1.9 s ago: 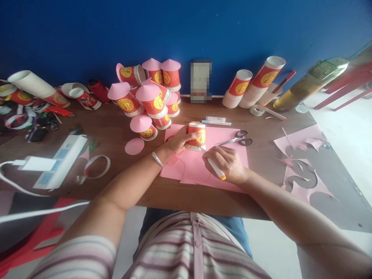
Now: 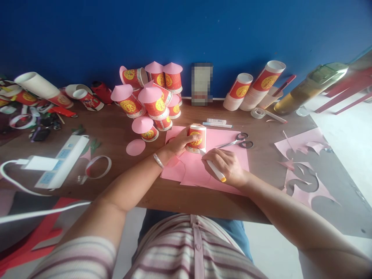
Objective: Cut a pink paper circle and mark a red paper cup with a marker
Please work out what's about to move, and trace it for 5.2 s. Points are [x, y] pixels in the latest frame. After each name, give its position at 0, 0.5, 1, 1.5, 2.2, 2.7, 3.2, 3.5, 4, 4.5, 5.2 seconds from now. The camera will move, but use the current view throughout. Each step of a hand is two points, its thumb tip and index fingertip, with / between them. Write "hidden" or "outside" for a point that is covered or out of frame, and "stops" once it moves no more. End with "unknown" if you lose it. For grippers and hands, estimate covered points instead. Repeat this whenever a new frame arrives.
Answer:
left hand: [204, 137]/[202, 134] [204, 136]/[202, 135] [204, 137]/[203, 135] [203, 137]/[203, 135] [202, 136]/[202, 134] [202, 137]/[202, 135] [199, 133]/[203, 125] [202, 132]/[200, 136] [204, 134]/[204, 136] stops
right hand: [207, 159]/[202, 161] [208, 158]/[204, 160] [208, 156]/[205, 159] [208, 157]/[206, 160] [209, 157]/[205, 159] [209, 158]/[205, 161] [205, 164]/[203, 170] [202, 169]/[199, 174] [208, 159]/[205, 161] stops

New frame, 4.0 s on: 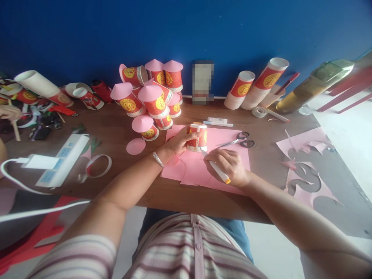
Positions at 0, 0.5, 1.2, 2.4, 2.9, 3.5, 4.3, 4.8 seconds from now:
right hand: [209, 158]/[205, 161] [208, 158]/[203, 160] [209, 157]/[206, 161] [210, 157]/[206, 161] [209, 157]/[205, 160] [208, 159]/[204, 164] [204, 164]/[201, 168] [208, 157]/[204, 160]

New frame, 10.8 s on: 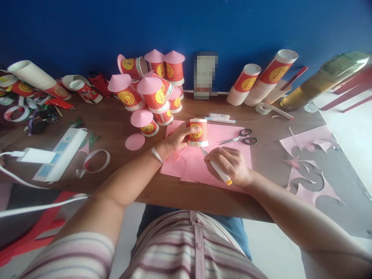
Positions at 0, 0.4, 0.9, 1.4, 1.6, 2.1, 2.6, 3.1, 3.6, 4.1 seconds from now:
white marker with orange end: [219, 170] [221, 167] [222, 167] [216, 172] [222, 168] [222, 165] [220, 166] [220, 165] stops
left hand: [202, 127]/[203, 129] [199, 126]/[203, 127] [198, 127]/[201, 125] [203, 129]/[206, 128] [204, 131]/[206, 130] [205, 132]/[205, 131] [204, 132]/[206, 129] [206, 133]/[205, 130] stops
right hand: [209, 158]/[206, 161] [212, 154]/[208, 158] [209, 158]/[206, 162] [204, 163]/[201, 167] [208, 158]/[205, 161] [209, 155]/[208, 159] [208, 156]/[206, 159] [210, 154]/[207, 157] stops

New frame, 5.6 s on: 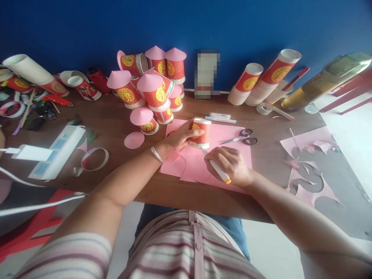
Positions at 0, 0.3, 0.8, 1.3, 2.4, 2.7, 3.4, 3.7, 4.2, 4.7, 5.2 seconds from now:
left hand: [206, 133]/[204, 130] [206, 132]/[205, 130] [207, 132]/[207, 130] [206, 132]/[206, 130] [207, 134]/[205, 130] [207, 134]/[205, 129] [202, 128]/[204, 122] [202, 126]/[207, 124] [202, 126]/[205, 122] [205, 127]/[207, 124] [199, 120]/[204, 120]
right hand: [210, 158]/[205, 161] [209, 157]/[206, 161] [209, 156]/[206, 161] [213, 156]/[208, 160] [209, 157]/[205, 161] [208, 159]/[205, 164] [207, 160]/[203, 166] [204, 164]/[200, 168] [207, 160]/[204, 166] [204, 163]/[201, 169] [204, 162]/[202, 165]

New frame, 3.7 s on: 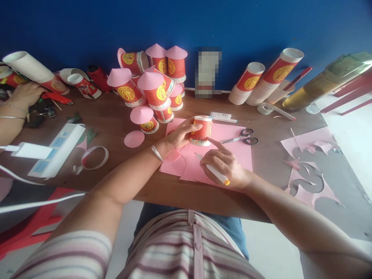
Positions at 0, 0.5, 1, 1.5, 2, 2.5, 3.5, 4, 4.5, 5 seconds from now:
white marker with orange end: [216, 173] [220, 171] [215, 173] [217, 173] [220, 147] [218, 145] [217, 146] stops
left hand: [203, 125]/[208, 123] [203, 125]/[206, 121] [206, 126]/[208, 123] [200, 120]/[205, 120] [197, 118]/[205, 117] [197, 119]/[207, 120] [201, 120]/[206, 126] stops
right hand: [204, 163]/[201, 168] [207, 160]/[205, 165] [204, 162]/[201, 168] [205, 161]/[203, 165] [212, 146]/[208, 143] stops

